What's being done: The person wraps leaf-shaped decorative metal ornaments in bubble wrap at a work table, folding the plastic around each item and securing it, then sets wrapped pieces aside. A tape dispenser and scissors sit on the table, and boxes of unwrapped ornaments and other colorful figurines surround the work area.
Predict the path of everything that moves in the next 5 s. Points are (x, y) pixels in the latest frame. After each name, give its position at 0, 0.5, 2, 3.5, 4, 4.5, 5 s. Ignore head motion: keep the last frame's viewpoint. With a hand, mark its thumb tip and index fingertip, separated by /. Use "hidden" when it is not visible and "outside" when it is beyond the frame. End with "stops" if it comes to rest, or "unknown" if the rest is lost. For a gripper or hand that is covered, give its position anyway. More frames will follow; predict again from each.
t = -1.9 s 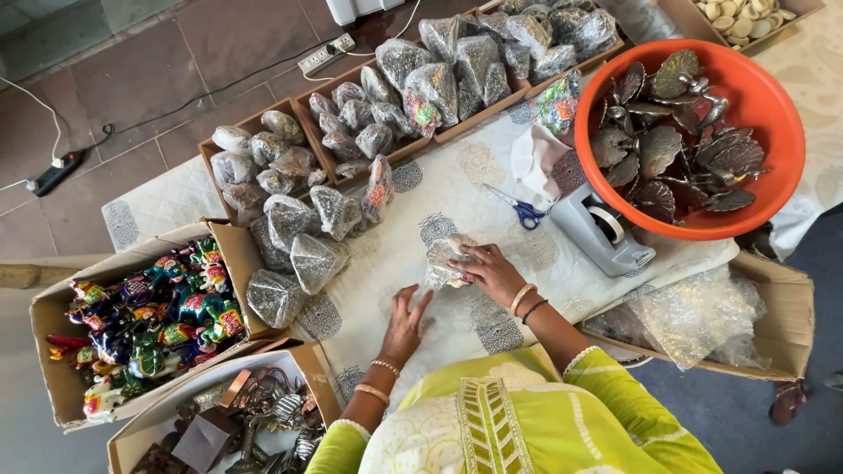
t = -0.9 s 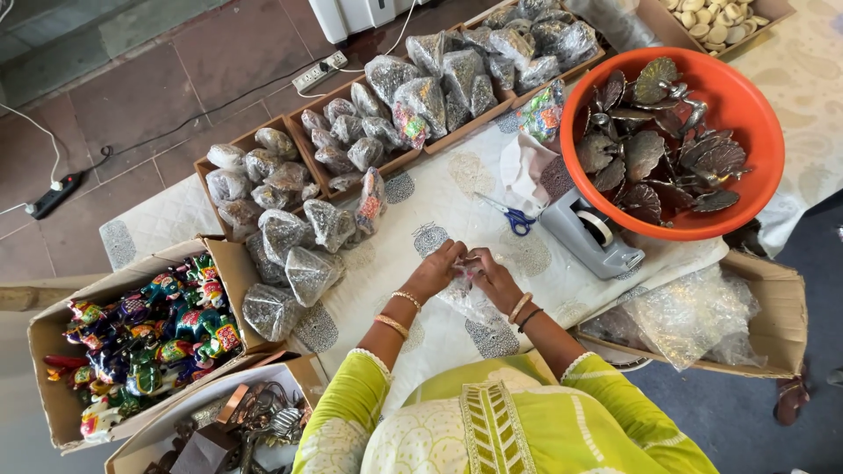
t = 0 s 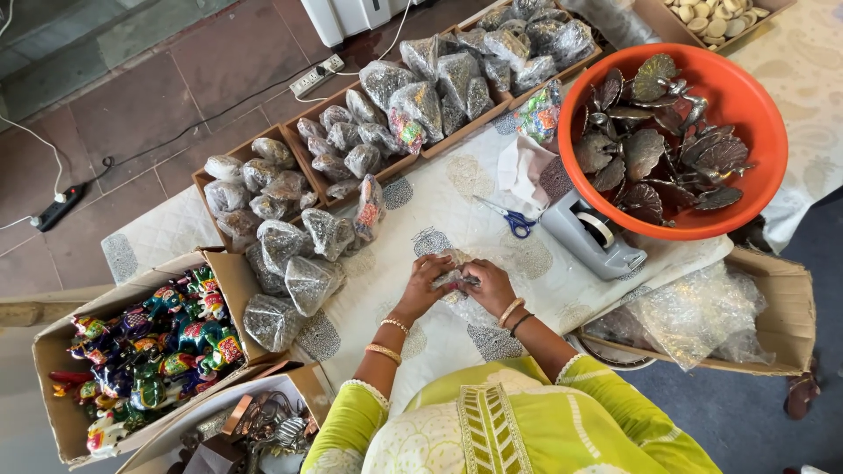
left hand: (454, 290)/(454, 266) (455, 281)/(449, 266) (458, 298)/(459, 280) (463, 306)/(459, 282) (461, 308)/(457, 293) (459, 305)/(458, 287) (457, 303)/(455, 298)
right hand: (461, 285)/(466, 278) (459, 278)/(460, 266) (471, 262)/(470, 260) (461, 290)/(467, 279) (462, 296)/(460, 272) (460, 295)/(461, 286) (503, 283)/(505, 268)

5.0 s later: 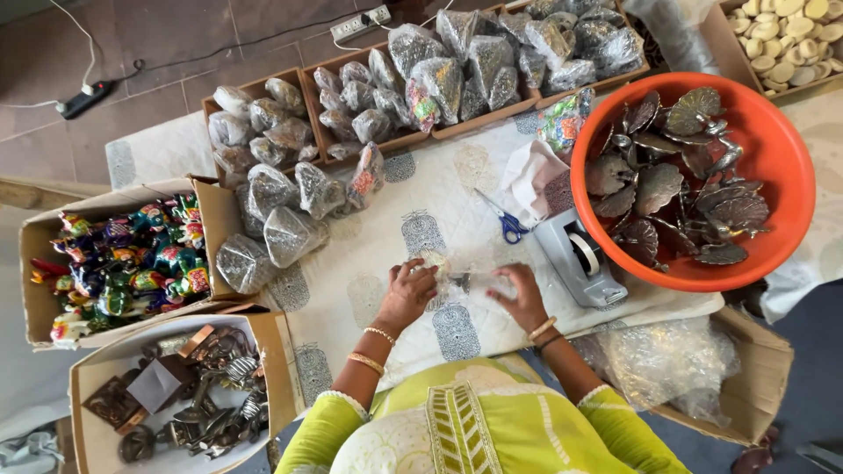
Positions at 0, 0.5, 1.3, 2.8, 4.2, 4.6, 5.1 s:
metal ornament in bubble wrap: (443, 274) (445, 274) (433, 263) (433, 253) (434, 258) (440, 260) (443, 260)
left hand: (435, 294)/(434, 288) (436, 291)/(436, 278) (435, 277)/(432, 269) (434, 266)/(431, 259) (427, 277)/(440, 263) (435, 275)/(444, 261) (439, 277)/(448, 263)
right hand: (485, 287)/(492, 272) (475, 285)/(474, 272) (464, 268)/(459, 264) (440, 267)/(441, 257) (450, 254)/(455, 246) (582, 256)/(584, 256) (624, 290)/(627, 286)

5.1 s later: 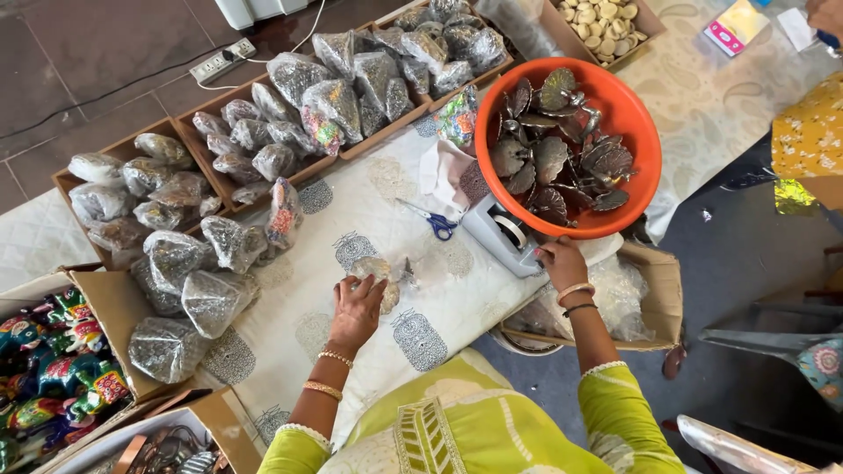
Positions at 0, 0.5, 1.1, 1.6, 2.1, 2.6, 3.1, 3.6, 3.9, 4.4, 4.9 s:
right hand: (538, 254)/(539, 250) (544, 258)/(545, 257) (556, 269)/(564, 255) (520, 286)/(519, 288) (392, 287)/(395, 288) (389, 285)/(390, 280) (390, 288)/(387, 281) (393, 286)/(382, 268) (393, 283)/(391, 266) (395, 282)/(388, 266) (402, 282)/(387, 273)

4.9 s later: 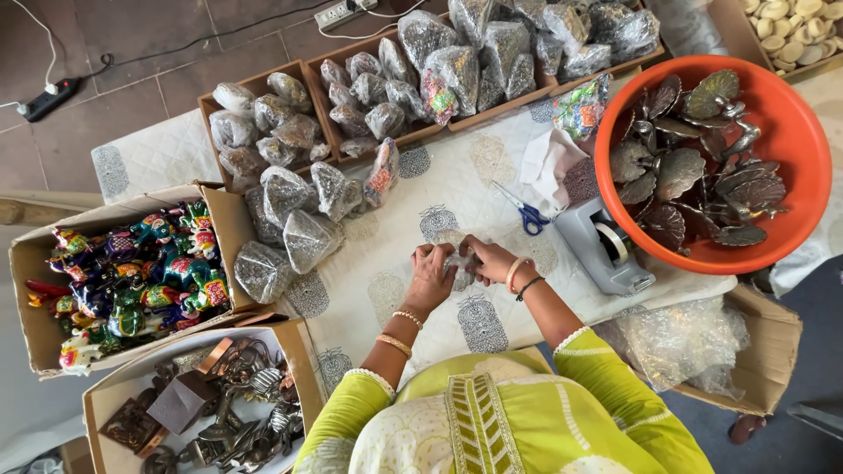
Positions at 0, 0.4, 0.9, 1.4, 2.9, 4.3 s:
right hand: (476, 266)/(463, 253) (472, 263)/(465, 247) (463, 277)/(462, 260) (465, 274)/(464, 257) (630, 281)/(637, 277) (552, 306)/(551, 306)

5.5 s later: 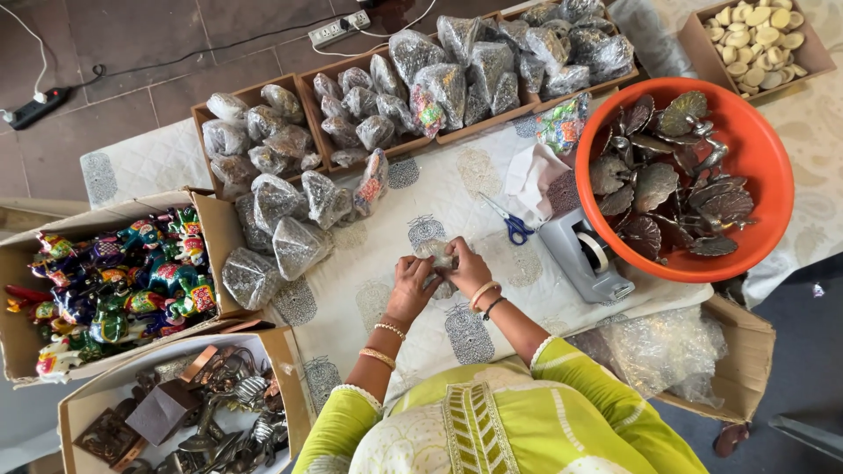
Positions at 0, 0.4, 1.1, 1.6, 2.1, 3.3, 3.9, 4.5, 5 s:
metal ornament in bubble wrap: (440, 263) (442, 264) (441, 265) (448, 268) (443, 269) (453, 309) stops
left hand: (441, 280)/(434, 259) (446, 281)/(438, 270) (441, 279)/(437, 272) (440, 279)/(436, 254) (449, 284)/(443, 264) (432, 284)/(432, 256) (440, 268)/(442, 265) (448, 271)/(449, 268) (464, 277)/(461, 265)
right hand: (437, 269)/(449, 253) (444, 270)/(451, 260) (444, 271)/(449, 259) (502, 271)/(498, 269) (494, 297)/(494, 310) (460, 289)/(461, 265) (455, 285)/(458, 273) (459, 283)/(461, 268) (460, 286)/(464, 266)

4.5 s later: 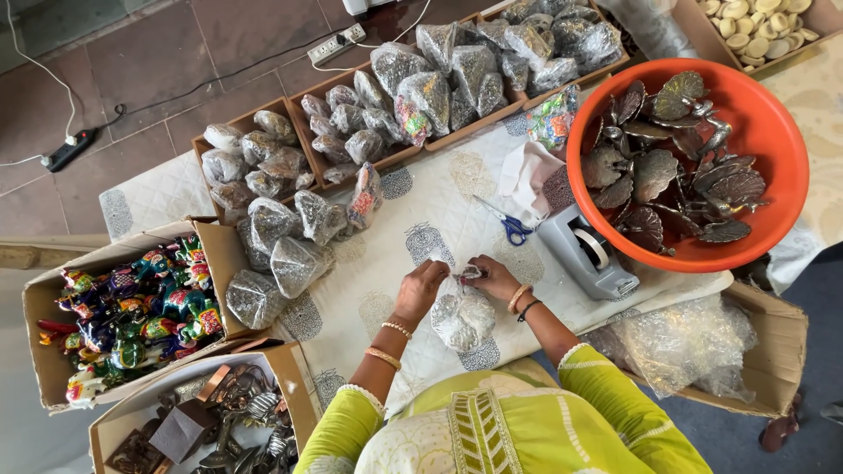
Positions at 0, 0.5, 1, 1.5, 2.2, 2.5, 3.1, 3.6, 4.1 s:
metal ornament in bubble wrap: (461, 308) (462, 309) (474, 301) (461, 311) (463, 313) (464, 314) (461, 319) (461, 316) (447, 319)
left hand: (446, 272)/(447, 269) (464, 276)/(460, 265) (483, 320)/(481, 293) (457, 292)/(445, 291) (454, 289)/(458, 272) (453, 272)/(452, 267) (456, 295)/(445, 279) (458, 287)/(453, 276) (452, 291)/(452, 275)
right hand: (462, 282)/(464, 268) (463, 285)/(465, 266) (470, 284)/(464, 265) (466, 284)/(466, 268) (465, 287)/(459, 273) (464, 287)/(460, 272) (466, 288)/(458, 278) (472, 288)/(465, 272) (485, 284)/(487, 272)

